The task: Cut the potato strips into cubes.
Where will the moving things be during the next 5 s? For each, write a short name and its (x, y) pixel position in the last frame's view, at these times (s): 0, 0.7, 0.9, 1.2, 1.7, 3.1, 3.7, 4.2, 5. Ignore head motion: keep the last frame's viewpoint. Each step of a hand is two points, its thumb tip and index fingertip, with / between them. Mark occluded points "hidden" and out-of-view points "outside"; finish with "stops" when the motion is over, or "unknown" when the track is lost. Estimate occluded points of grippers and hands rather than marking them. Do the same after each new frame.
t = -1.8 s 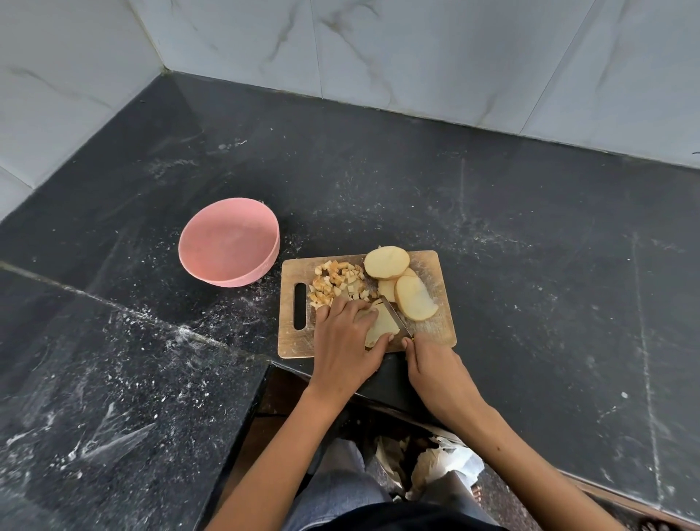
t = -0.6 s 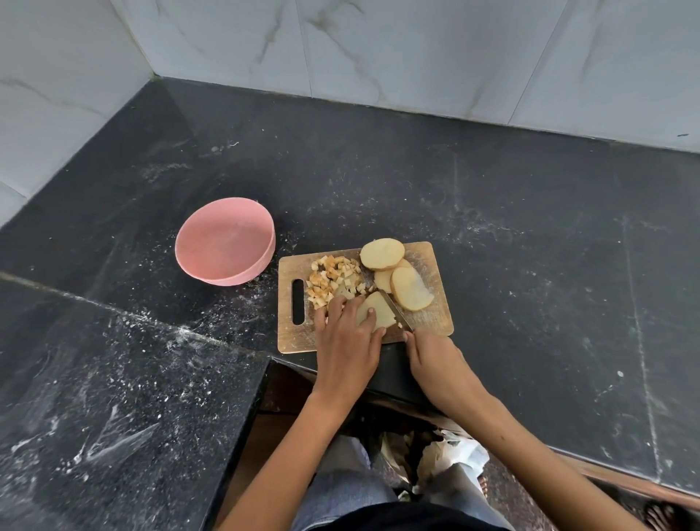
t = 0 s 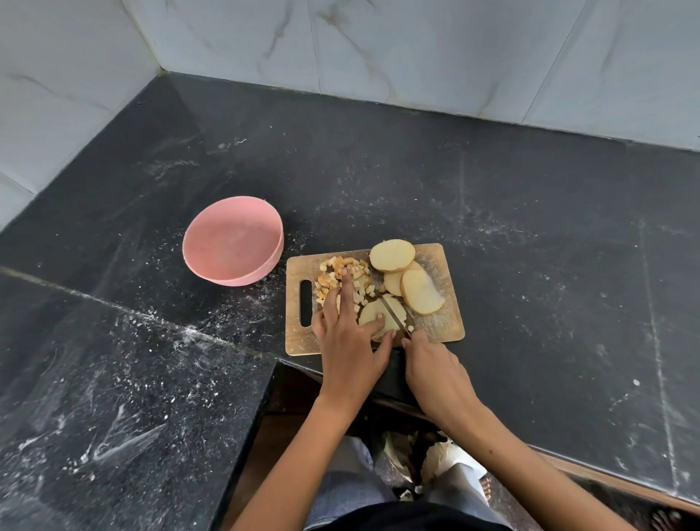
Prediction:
yellow-handled knife: (401, 325) (415, 350) (423, 360) (422, 351) (396, 325) (387, 327) (410, 365) (388, 335) (393, 346)
left hand: (390, 332)/(385, 325) (389, 330)/(386, 326) (390, 330)/(387, 326) (390, 332)/(386, 321) (385, 335)/(379, 331) (379, 337)/(372, 334) (379, 335)/(370, 335) (369, 340)/(368, 339) (372, 336)/(366, 341)
right hand: (404, 335)/(411, 350) (419, 363)/(428, 376) (428, 373)/(438, 389) (426, 363)/(438, 385) (400, 335)/(404, 345) (390, 335)/(394, 344) (414, 375)/(424, 390) (389, 343)/(400, 364) (398, 358)/(406, 370)

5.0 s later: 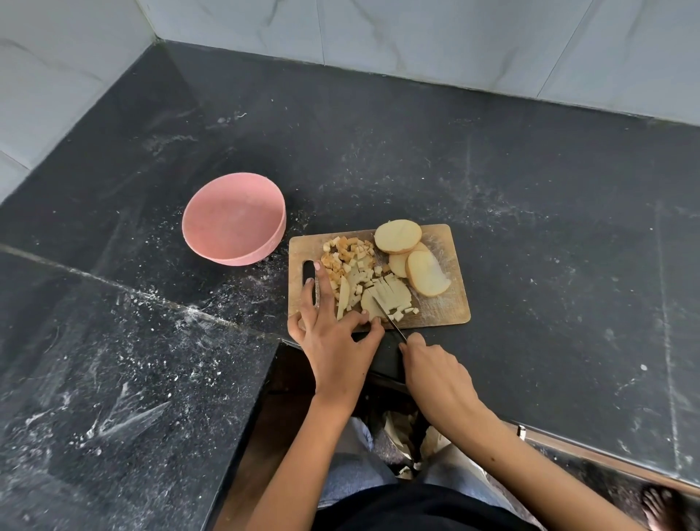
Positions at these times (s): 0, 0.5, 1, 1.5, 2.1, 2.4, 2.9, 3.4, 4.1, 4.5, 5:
yellow-handled knife: (397, 328) (410, 348) (415, 338) (391, 322) (403, 335) (414, 343) (439, 302) (394, 267) (383, 270) (427, 268) (426, 260)
pale trimmed potato slice: (386, 297) (385, 296) (387, 295) (385, 296) (387, 296) (387, 297) (386, 297) (368, 297) (367, 287) (382, 281) (382, 281)
bunch of potato strips: (346, 292) (346, 292) (346, 292) (346, 292) (346, 292) (346, 292) (347, 294) (341, 295) (336, 284) (333, 281) (362, 290)
left hand: (376, 318)/(370, 323) (375, 317)/(369, 323) (374, 316)/(371, 318) (371, 318)/(369, 321) (370, 316)/(366, 321) (368, 317)/(365, 322) (367, 317)/(355, 305) (343, 312)/(337, 299) (335, 298)/(333, 288) (332, 297)/(330, 287) (352, 305)/(355, 296)
right hand: (402, 340)/(410, 352) (415, 357)/(426, 373) (419, 348)/(433, 368) (393, 329)/(405, 345) (408, 342)/(418, 352) (417, 348)/(431, 362) (419, 329)/(440, 329) (373, 302)/(388, 295) (363, 303)/(381, 297) (405, 307)/(421, 299) (385, 283)/(409, 282)

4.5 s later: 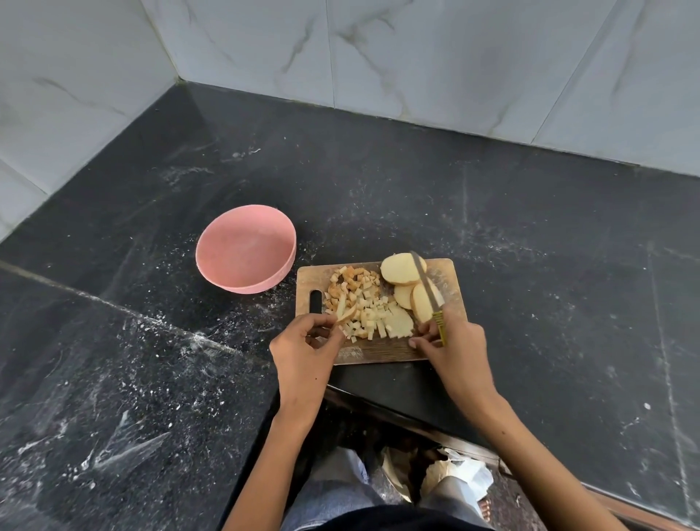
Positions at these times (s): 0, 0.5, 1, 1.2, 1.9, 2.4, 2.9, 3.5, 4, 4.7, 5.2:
yellow-handled knife: (433, 301) (434, 293) (479, 315) (468, 311) (465, 298) (447, 264) (465, 286) (451, 349) (450, 355) (449, 354) (460, 368)
bunch of potato strips: (346, 312) (373, 321) (432, 341) (428, 339) (427, 335) (425, 337) (423, 334) (421, 333) (417, 335) stops
large oblong potato slice: (425, 301) (425, 301) (425, 301) (425, 301) (425, 301) (438, 294) stops
left hand: (340, 327)/(339, 317) (360, 336)/(364, 327) (412, 350)/(422, 343) (406, 347)/(417, 336) (422, 353)/(420, 346) (419, 349)/(418, 347) (422, 343)/(420, 343) (416, 343)/(418, 339) (414, 341)/(417, 337) (416, 338)/(415, 342) (410, 339)/(413, 340)
right hand: (412, 339)/(428, 331) (393, 315)/(417, 314) (438, 346)/(453, 335) (433, 342)/(452, 332) (441, 327)/(454, 319) (419, 302)/(447, 290) (453, 300)/(469, 316) (456, 355)/(466, 369) (453, 361)/(469, 381) (452, 360)/(469, 379) (461, 375)/(481, 392)

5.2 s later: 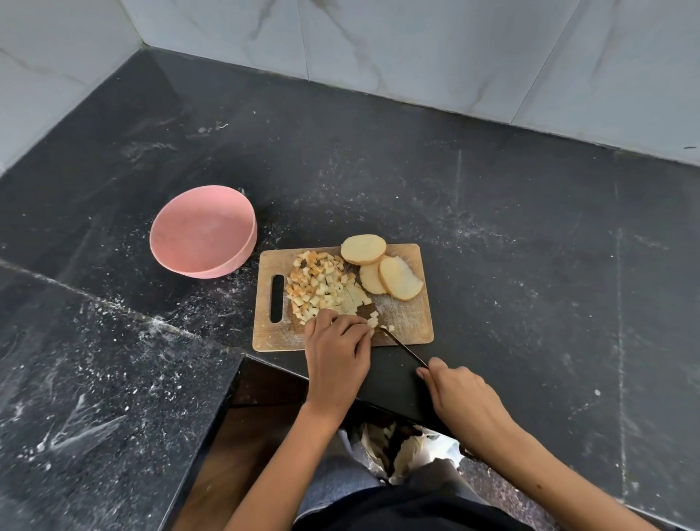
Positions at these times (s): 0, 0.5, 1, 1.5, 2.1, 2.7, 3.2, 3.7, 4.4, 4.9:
yellow-handled knife: (415, 356) (395, 340) (399, 344) (407, 358) (393, 348) (393, 348) (386, 348) (390, 343) (405, 336) (407, 333)
bunch of potato strips: (371, 323) (370, 322) (367, 323) (363, 323) (360, 325) (361, 327) (355, 325) (350, 321) hidden hidden
left hand: (368, 326)/(370, 327) (367, 324)/(370, 323) (361, 327)/(364, 327) (361, 324)/(362, 327) (357, 329)/(360, 325) (355, 332)/(350, 323) (352, 330)/(347, 329) (346, 325)/(344, 321) (367, 347)/(362, 339) (375, 357)/(364, 351)
right hand: (414, 362)/(433, 379) (398, 346)/(411, 358) (401, 351)/(418, 370) (408, 364)/(426, 381) (393, 356)/(407, 369) (394, 356)/(409, 378) (385, 353)/(398, 370) (393, 349)/(406, 366) (395, 342)/(417, 362) (398, 338)/(416, 359)

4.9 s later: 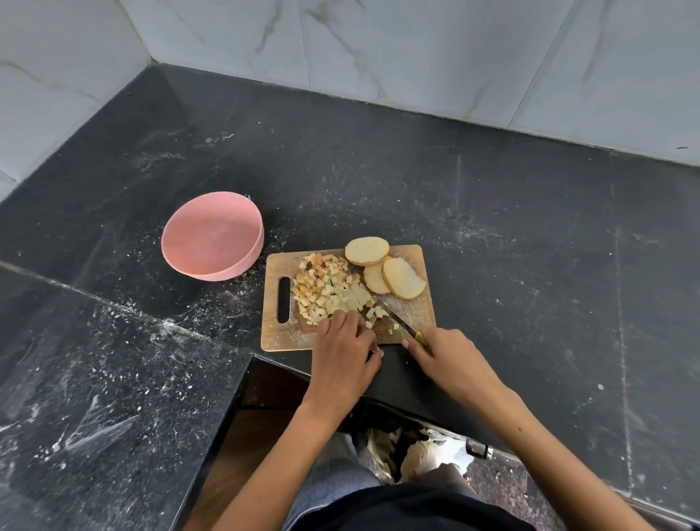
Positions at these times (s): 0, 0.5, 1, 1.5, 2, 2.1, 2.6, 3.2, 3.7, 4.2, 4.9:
yellow-handled knife: (411, 331) (402, 298) (396, 288) (403, 270) (413, 259) (411, 260) (406, 252) (396, 233) (410, 234) (416, 302) (427, 277)
thick oval potato slice: (366, 251) (366, 251) (366, 251) (366, 251) (370, 247) (369, 246) (369, 236) (369, 254) (374, 265) (403, 321) (397, 311)
large oblong potato slice: (404, 278) (404, 278) (404, 278) (404, 278) (396, 277) (396, 278) (397, 269) (396, 260) stops
left hand: (380, 355)/(369, 349) (351, 301)/(347, 300) (325, 300)/(323, 293) (347, 285)/(347, 277) (375, 256)/(367, 235) (374, 257)/(365, 240) (360, 237)/(355, 242) (354, 249)/(360, 261) (365, 271)/(365, 266) (385, 333)/(382, 314) (406, 341)/(391, 305)
right hand: (403, 335)/(421, 355) (390, 331)/(401, 325) (376, 326)/(393, 316) (384, 303)/(404, 304) (388, 284)/(401, 281) (382, 288)/(397, 273) (382, 287)/(394, 258) (347, 270)/(386, 256) (358, 288)/(387, 256) (390, 344)/(404, 305) (404, 303)/(425, 302)

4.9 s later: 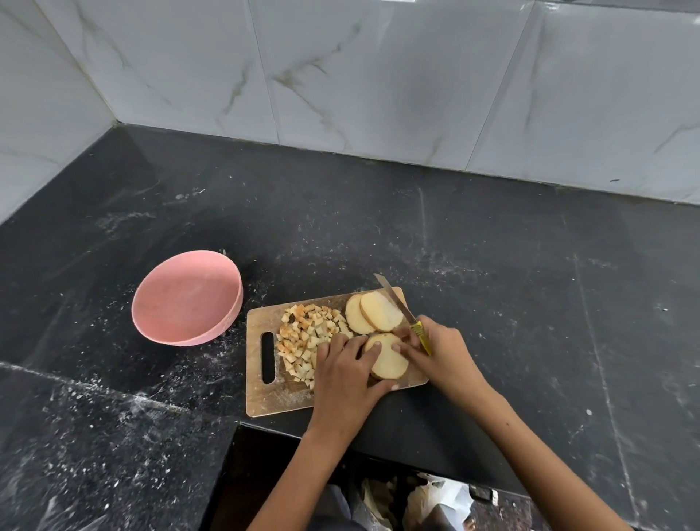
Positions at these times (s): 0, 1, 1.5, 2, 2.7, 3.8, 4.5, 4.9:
yellow-handled knife: (412, 321) (424, 365) (413, 361) (442, 391) (430, 391) (420, 383) (415, 370) (401, 359)
left hand: (398, 388)/(379, 351) (401, 397)/(383, 377) (391, 409)/(380, 374) (394, 377)/(380, 349) (395, 375)/(383, 348) (394, 394)/(384, 367) (396, 393)/(381, 365) (393, 386)/(379, 363)
right hand: (393, 349)/(414, 346) (427, 371)/(438, 390) (428, 381)/(425, 385) (443, 399)/(458, 421) (433, 400)/(446, 417) (427, 395)/(434, 405) (421, 377)/(431, 395) (407, 369)/(413, 378)

